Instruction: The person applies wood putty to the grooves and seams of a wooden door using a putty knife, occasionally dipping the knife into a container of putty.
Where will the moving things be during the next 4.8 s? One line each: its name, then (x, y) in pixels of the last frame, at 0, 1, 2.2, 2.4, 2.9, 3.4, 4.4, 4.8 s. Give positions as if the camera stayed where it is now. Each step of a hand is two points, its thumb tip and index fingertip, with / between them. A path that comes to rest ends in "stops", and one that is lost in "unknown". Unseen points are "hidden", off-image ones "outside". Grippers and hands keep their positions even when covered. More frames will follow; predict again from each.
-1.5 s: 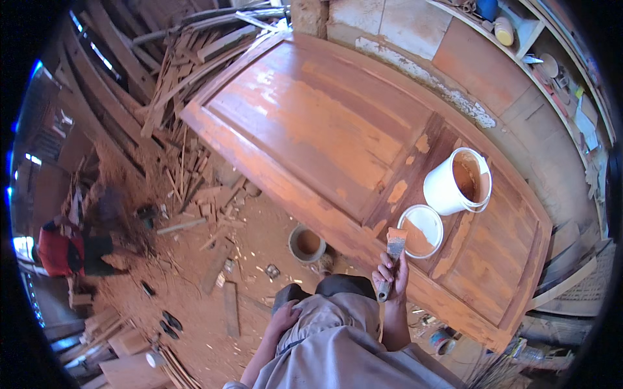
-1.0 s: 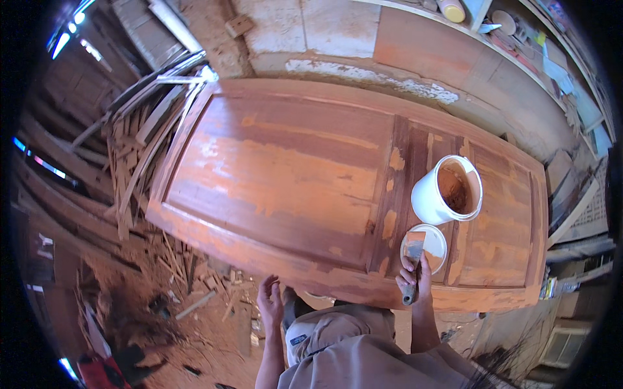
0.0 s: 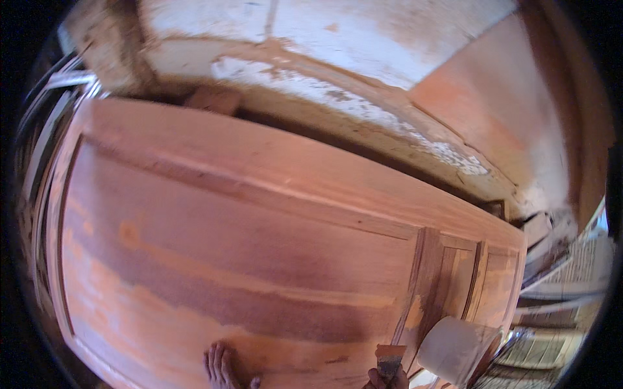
putty knife: (388, 373) (417, 216) (426, 198) (416, 183) (442, 210) (397, 206) (418, 185) (439, 202)
right hand: (397, 365)/(373, 375) (415, 194)/(418, 180) (417, 190)/(411, 178) (406, 178)/(398, 169) (431, 211)/(423, 196) (398, 188)/(400, 170) (409, 187)/(400, 177) (427, 214)/(424, 205)

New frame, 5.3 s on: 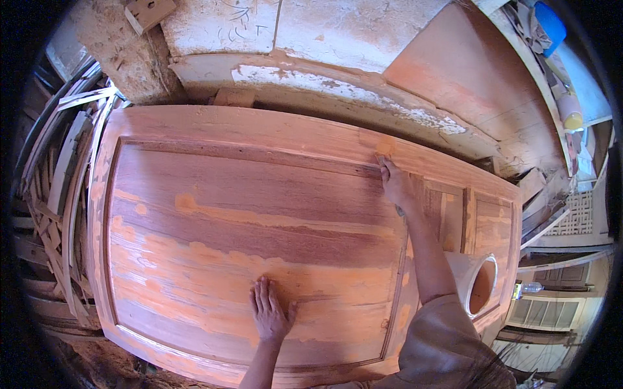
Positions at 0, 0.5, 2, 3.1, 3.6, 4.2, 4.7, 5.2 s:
putty knife: (391, 182) (405, 154) (365, 170) (415, 169) (370, 172) (374, 169) (373, 134) (389, 140)
right hand: (386, 166)/(388, 155) (395, 154)/(390, 150) (360, 159)/(362, 150) (403, 155)/(401, 145) (364, 153)/(363, 143) (367, 146)/(366, 139) (360, 133)/(357, 127) (381, 140)/(376, 132)

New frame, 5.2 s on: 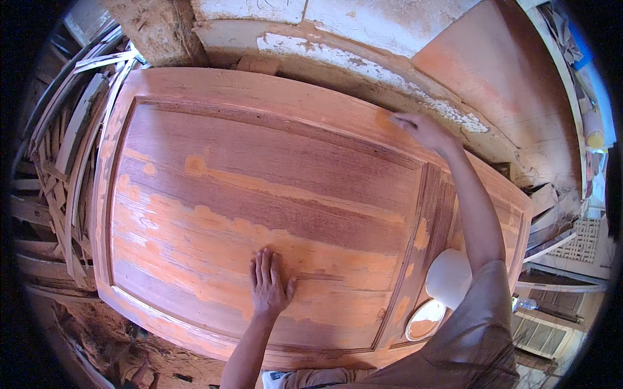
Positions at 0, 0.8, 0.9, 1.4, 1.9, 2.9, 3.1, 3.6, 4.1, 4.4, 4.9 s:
putty knife: (411, 125) (401, 144) (393, 138) (391, 148) (396, 115) (400, 118) (412, 139) (379, 347) (362, 375) (362, 380) (360, 371)
left hand: (294, 277)/(274, 254) (296, 277)/(274, 254) (295, 277)/(273, 255) (296, 277)/(275, 254) (295, 277)/(275, 255) (297, 278)/(276, 255) (296, 276)/(275, 253) (296, 268)/(275, 246) (278, 326)/(271, 314) (282, 366)/(279, 357) (229, 350)/(222, 342)
right hand: (403, 124)/(399, 116) (392, 123)/(394, 116) (383, 116)/(386, 110) (387, 130)/(388, 126) (384, 112)/(378, 106) (394, 119)/(388, 115) (401, 144)/(397, 140) (389, 333)/(379, 337) (378, 366)/(370, 368) (378, 372)/(368, 370) (357, 360)/(361, 349)

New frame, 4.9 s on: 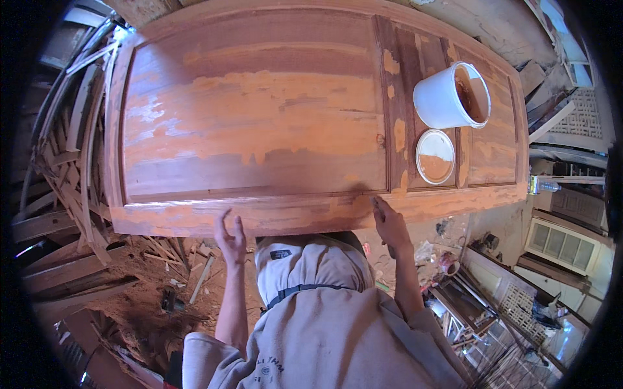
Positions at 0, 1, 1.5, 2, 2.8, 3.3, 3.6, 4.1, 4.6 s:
putty knife: (384, 225) (379, 211) (383, 216) (382, 208) (394, 232) (389, 198) (382, 201) (388, 236) (402, 209)
right hand: (376, 209)/(376, 196) (369, 206)/(370, 196) (375, 212)/(375, 204) (371, 199)/(374, 191) (378, 228)/(378, 221) (376, 194)/(380, 194) (372, 198)/(373, 194) (380, 230)/(378, 222) (394, 212)/(397, 201)

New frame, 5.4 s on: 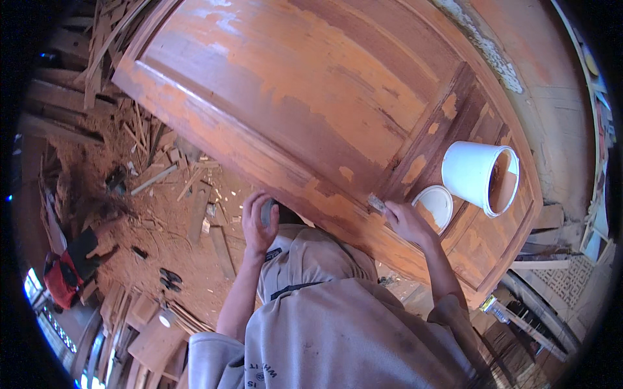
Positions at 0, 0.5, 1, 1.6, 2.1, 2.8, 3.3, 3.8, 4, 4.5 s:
putty knife: (391, 214) (386, 204) (387, 195) (385, 181) (376, 172) (377, 174) (379, 179) stops
left hand: (272, 207)/(265, 197) (270, 246)/(265, 242) (264, 240)/(259, 236) (269, 243)/(263, 238) (267, 238)/(262, 234) (269, 231)/(264, 227) (267, 231)/(262, 226) (263, 237)/(259, 233) stops
right hand: (383, 214)/(386, 209) (379, 203)/(383, 198) (380, 197)/(381, 183) (368, 187)/(374, 182) (359, 186)/(366, 180) (356, 189)/(363, 184) (364, 188)/(360, 180) stops

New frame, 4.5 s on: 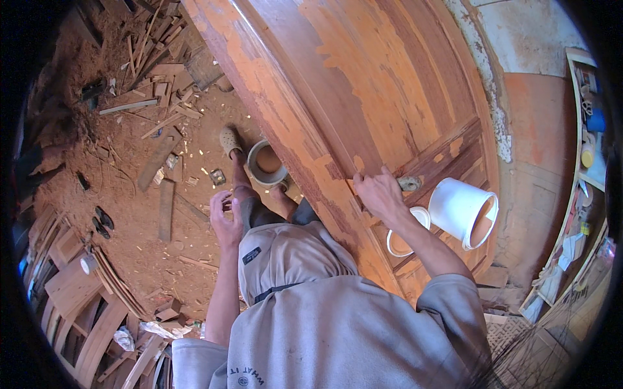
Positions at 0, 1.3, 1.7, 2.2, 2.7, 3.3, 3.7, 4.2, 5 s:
putty knife: (384, 184) (395, 166) (387, 181) (376, 173) (394, 169) (385, 205) (377, 218) (364, 219) (372, 218)
left hand: (235, 200)/(230, 194) (228, 208)/(224, 201) (241, 209)/(237, 203) (257, 200)/(252, 194) (247, 193)/(243, 188) (240, 198)/(235, 193) (238, 181)/(235, 181) (238, 111)/(225, 122) (243, 130)/(230, 148)
right hand: (366, 188)/(362, 176) (373, 168)/(379, 166) (369, 182)/(374, 181) (361, 180)/(361, 178) (369, 176)/(371, 173) (379, 203)/(384, 196) (371, 222)/(370, 203) (358, 210)/(357, 200) (362, 206)/(359, 202)

